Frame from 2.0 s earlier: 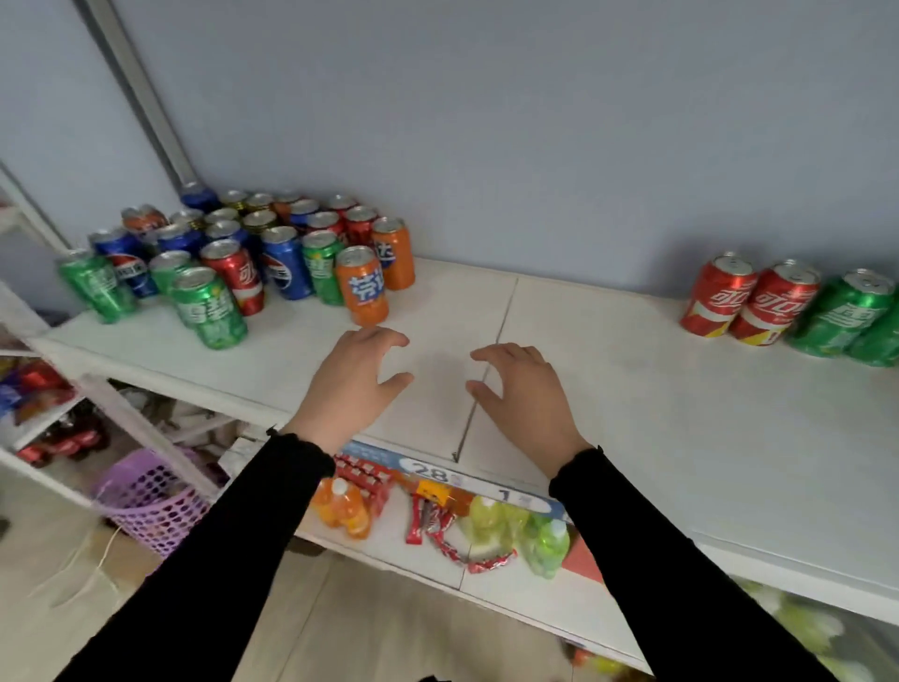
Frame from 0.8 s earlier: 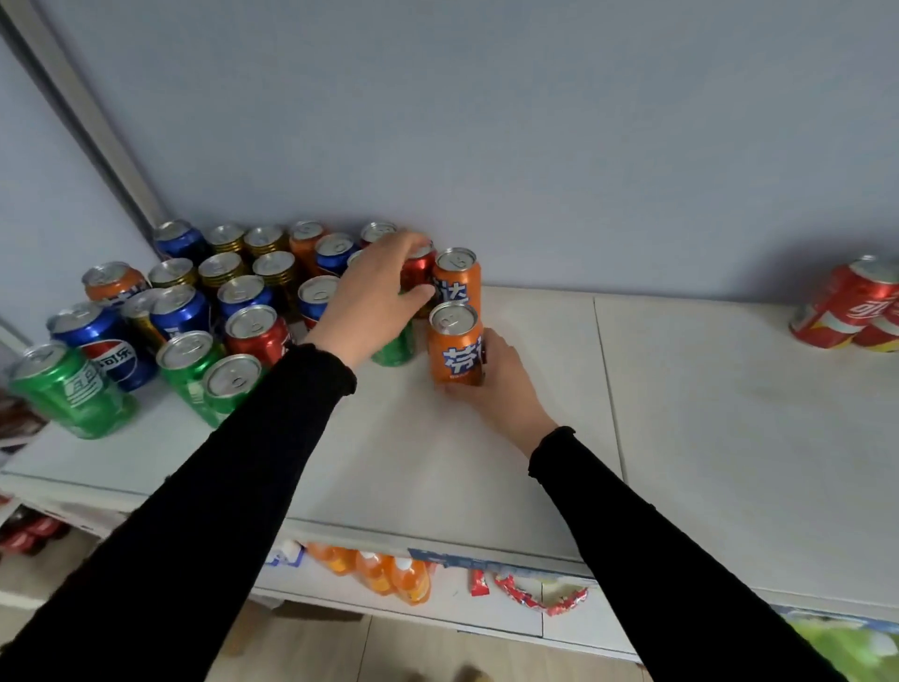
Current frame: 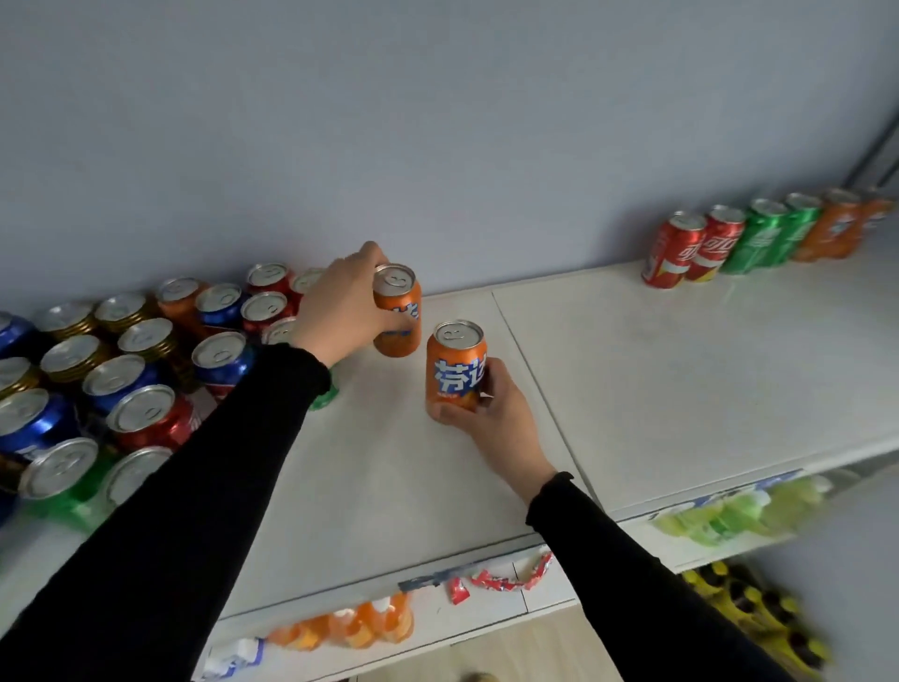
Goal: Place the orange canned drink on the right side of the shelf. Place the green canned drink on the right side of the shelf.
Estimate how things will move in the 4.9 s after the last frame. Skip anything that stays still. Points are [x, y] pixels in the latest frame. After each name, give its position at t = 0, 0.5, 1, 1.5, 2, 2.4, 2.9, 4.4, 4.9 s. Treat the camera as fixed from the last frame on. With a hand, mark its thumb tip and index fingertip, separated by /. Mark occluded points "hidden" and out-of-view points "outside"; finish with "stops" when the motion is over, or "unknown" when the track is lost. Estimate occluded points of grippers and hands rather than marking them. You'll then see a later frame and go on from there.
orange Fanta can: [457, 366] [719, 371] outside outside outside outside [895, 247] stops
orange Fanta can: [398, 309] [609, 331] [860, 326] [878, 267] [856, 251] stops
green Sprite can: [136, 478] [136, 478] [136, 478] [136, 478] [136, 478] [136, 478] [136, 478] [136, 478] [185, 496]
left hand: [415, 326]/[386, 280] [654, 343]/[618, 294] outside/[886, 288] outside/[898, 238] outside/[873, 213] outside/[870, 213] [838, 322]/[812, 294] [234, 525]/[134, 522] [202, 493]/[125, 473]
right hand: [433, 411]/[461, 373] [671, 406]/[713, 379] outside outside [884, 273]/[890, 246] [883, 267]/[888, 246] outside/[891, 283] [346, 416]/[349, 359] [285, 401]/[315, 348]

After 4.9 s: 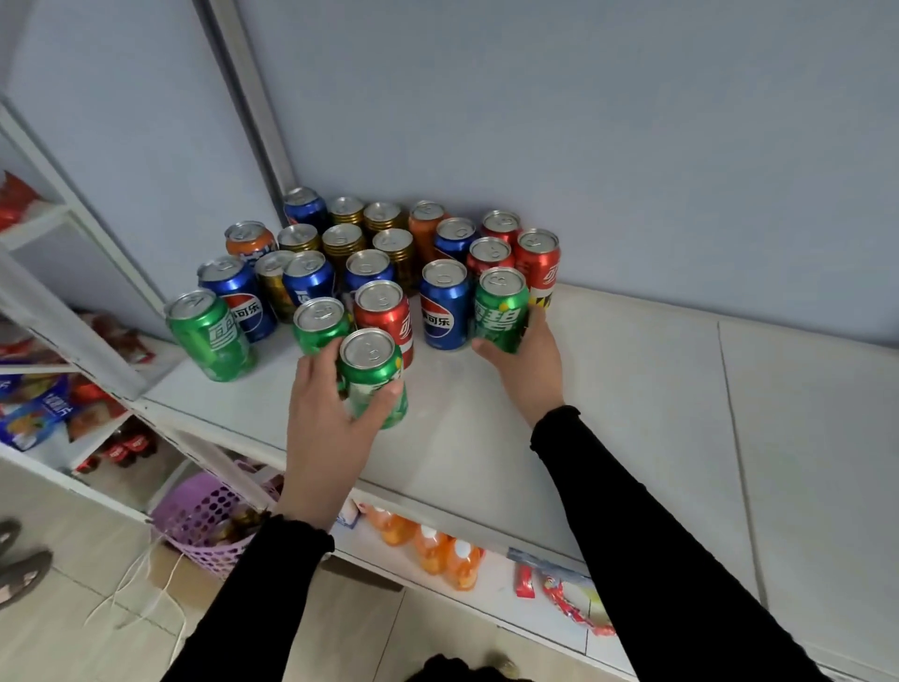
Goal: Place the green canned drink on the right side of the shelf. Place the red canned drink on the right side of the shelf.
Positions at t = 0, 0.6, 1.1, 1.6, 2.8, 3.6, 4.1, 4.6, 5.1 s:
green Sprite can: [372, 377] [510, 404] outside outside outside outside stops
green Sprite can: [500, 309] [634, 386] outside outside outside outside stops
red Coca-Cola can: [489, 256] [489, 256] [489, 256] [489, 256] [489, 256] [489, 256] [489, 256] [489, 256] [493, 284]
left hand: [395, 381]/[352, 339] [541, 428]/[505, 366] outside outside outside outside [601, 543]/[583, 498] [516, 312]/[503, 261] [499, 282]/[489, 241]
right hand: [472, 339]/[514, 304] [592, 414]/[637, 398] outside outside outside outside [673, 543]/[674, 492] [562, 333]/[583, 291] [509, 306]/[541, 271]

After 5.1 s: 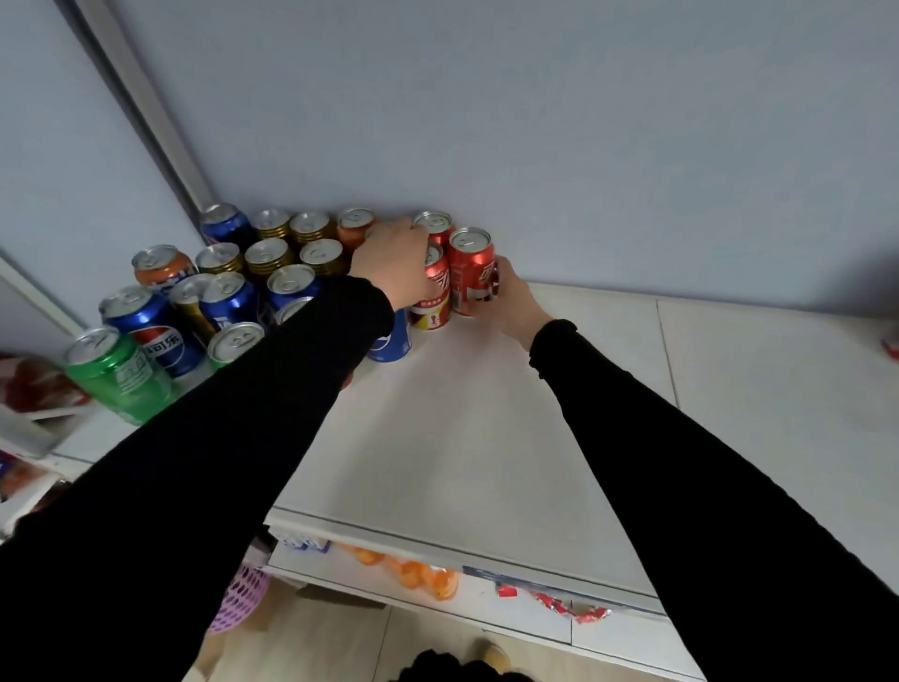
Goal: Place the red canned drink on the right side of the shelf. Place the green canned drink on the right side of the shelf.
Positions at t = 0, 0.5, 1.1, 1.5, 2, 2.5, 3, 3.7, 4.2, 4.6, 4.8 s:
red Coca-Cola can: [430, 288] [452, 290] [811, 375] outside outside outside outside stops
red Coca-Cola can: [472, 270] [514, 287] outside outside outside outside stops
green Sprite can: [121, 375] [121, 375] [121, 375] [121, 375] [121, 375] [121, 375] [121, 375] [121, 375] [121, 375] [132, 374] [140, 369]
green Sprite can: [236, 346] [236, 346] [236, 346] [236, 346] [236, 346] [236, 346] [236, 346] [236, 346] [236, 346] [236, 346] [243, 376]
left hand: [434, 286]/[420, 244] [456, 294]/[446, 246] [827, 397]/[826, 331] outside outside outside [852, 473]/[820, 429] [366, 565]/[342, 517] [217, 452]/[180, 422] [154, 398]/[65, 365] [156, 377]/[78, 346]
right hand: [448, 310]/[480, 269] [491, 324]/[520, 298] [871, 444]/outside outside outside outside outside [457, 533]/[462, 471] [290, 445]/[309, 385] [246, 432]/[275, 371] [220, 422]/[257, 383]

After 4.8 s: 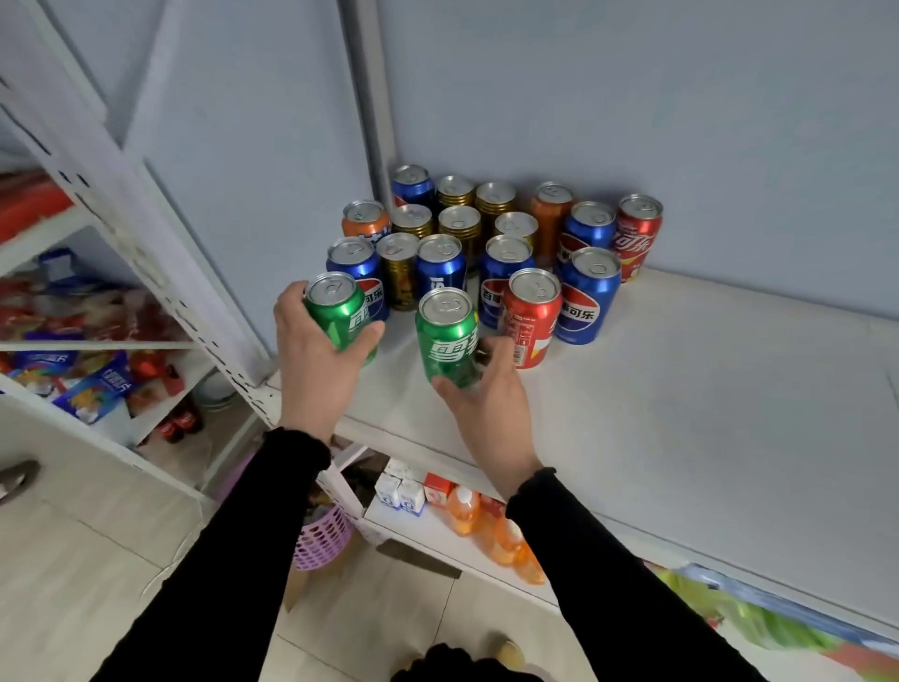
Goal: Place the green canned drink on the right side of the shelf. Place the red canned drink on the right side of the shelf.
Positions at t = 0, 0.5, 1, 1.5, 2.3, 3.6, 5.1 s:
green Sprite can: [340, 316] [361, 337] [685, 430] outside outside outside hidden
green Sprite can: [448, 337] [469, 353] [812, 483] outside outside outside hidden
left hand: [380, 327]/[315, 287] [392, 348]/[350, 290] [733, 463]/[703, 374] outside outside outside [584, 453]/[561, 404]
right hand: [434, 378]/[473, 347] [428, 386]/[485, 340] [753, 511]/[830, 496] outside outside outside [682, 443]/[685, 397]

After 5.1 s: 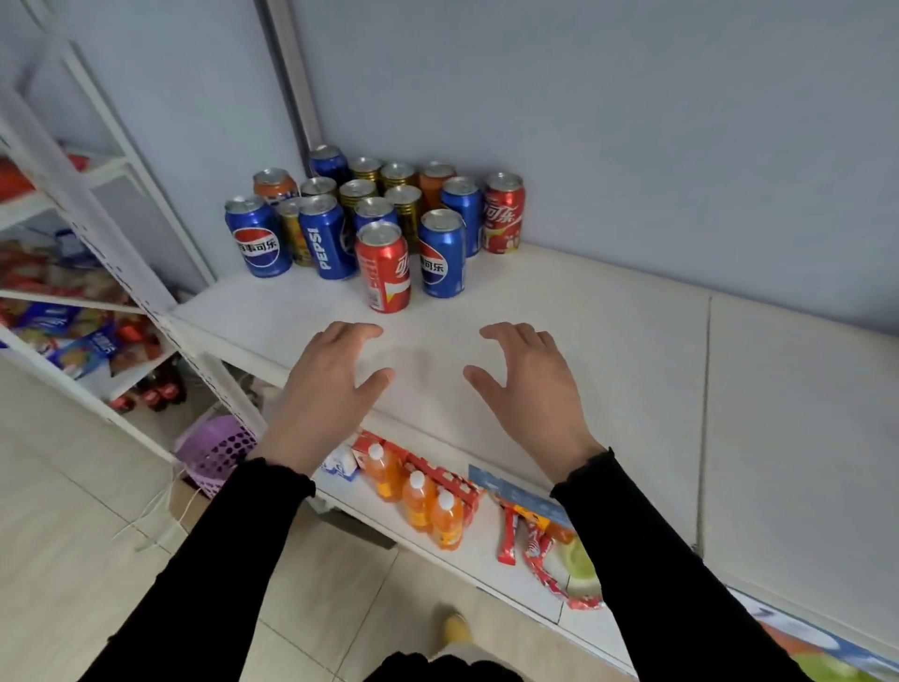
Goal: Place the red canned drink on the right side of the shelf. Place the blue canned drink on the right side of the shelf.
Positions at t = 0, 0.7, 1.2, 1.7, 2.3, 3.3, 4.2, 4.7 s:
red Coca-Cola can: [384, 267] [377, 257] [376, 260] [398, 276] [754, 435] outside outside outside
red Coca-Cola can: [503, 212] [509, 212] [511, 234] [527, 266] outside outside stops
left hand: [387, 367]/[379, 328] [402, 272]/[370, 230] [394, 281]/[381, 231] [425, 298]/[402, 242] [797, 479]/[764, 385] outside outside [585, 497]/[574, 468]
right hand: [469, 363]/[485, 329] [481, 238]/[523, 220] [479, 254]/[516, 240] [493, 281]/[532, 268] [834, 513]/outside outside outside [684, 515]/[682, 489]

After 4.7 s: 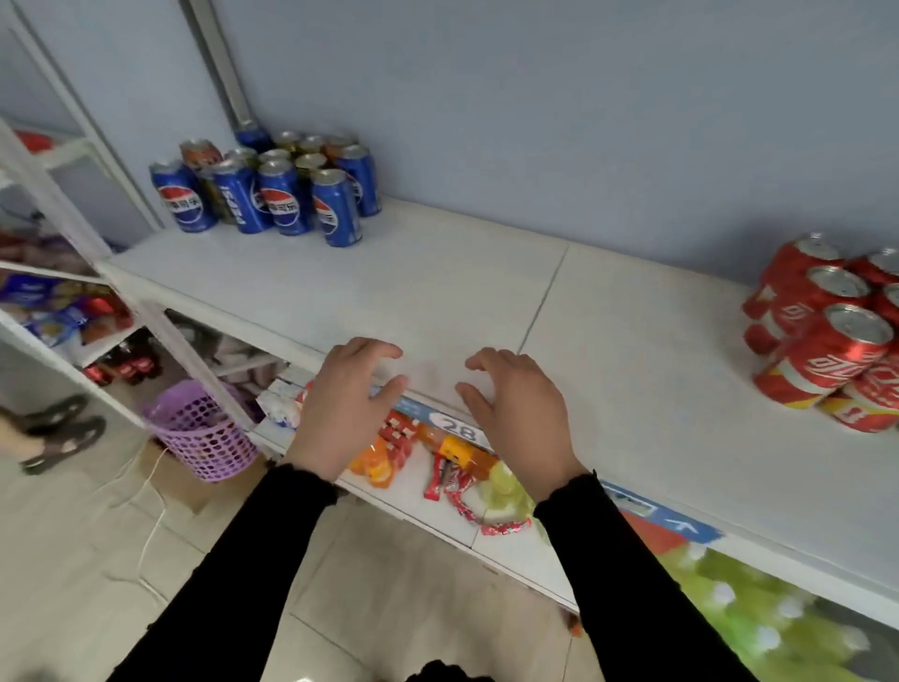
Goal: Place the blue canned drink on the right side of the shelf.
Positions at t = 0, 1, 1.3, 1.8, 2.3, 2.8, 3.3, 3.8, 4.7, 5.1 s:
blue Pepsi can: [285, 197] [285, 197] [289, 195] [303, 207] [412, 251] [565, 291] [641, 260] [662, 248] stops
blue Pepsi can: [336, 208] [336, 208] [339, 207] [340, 219] [464, 281] [661, 337] [713, 276] [719, 258] stops
left hand: [401, 377]/[398, 358] [281, 214]/[244, 164] [293, 200]/[256, 156] [304, 212]/[287, 171] [408, 262]/[410, 213] [578, 303]/[571, 254] [658, 271]/[649, 229] [679, 263]/[668, 220] [438, 294]/[440, 273] [285, 241]/[280, 208]
right hand: [463, 382]/[471, 368] [319, 239]/[359, 203] [314, 228]/[353, 204] [313, 235]/[344, 220] [426, 291]/[473, 282] [622, 350]/[682, 336] [673, 289]/[726, 272] [686, 281]/[734, 252] [487, 300]/[502, 266] [357, 260]/[377, 226]

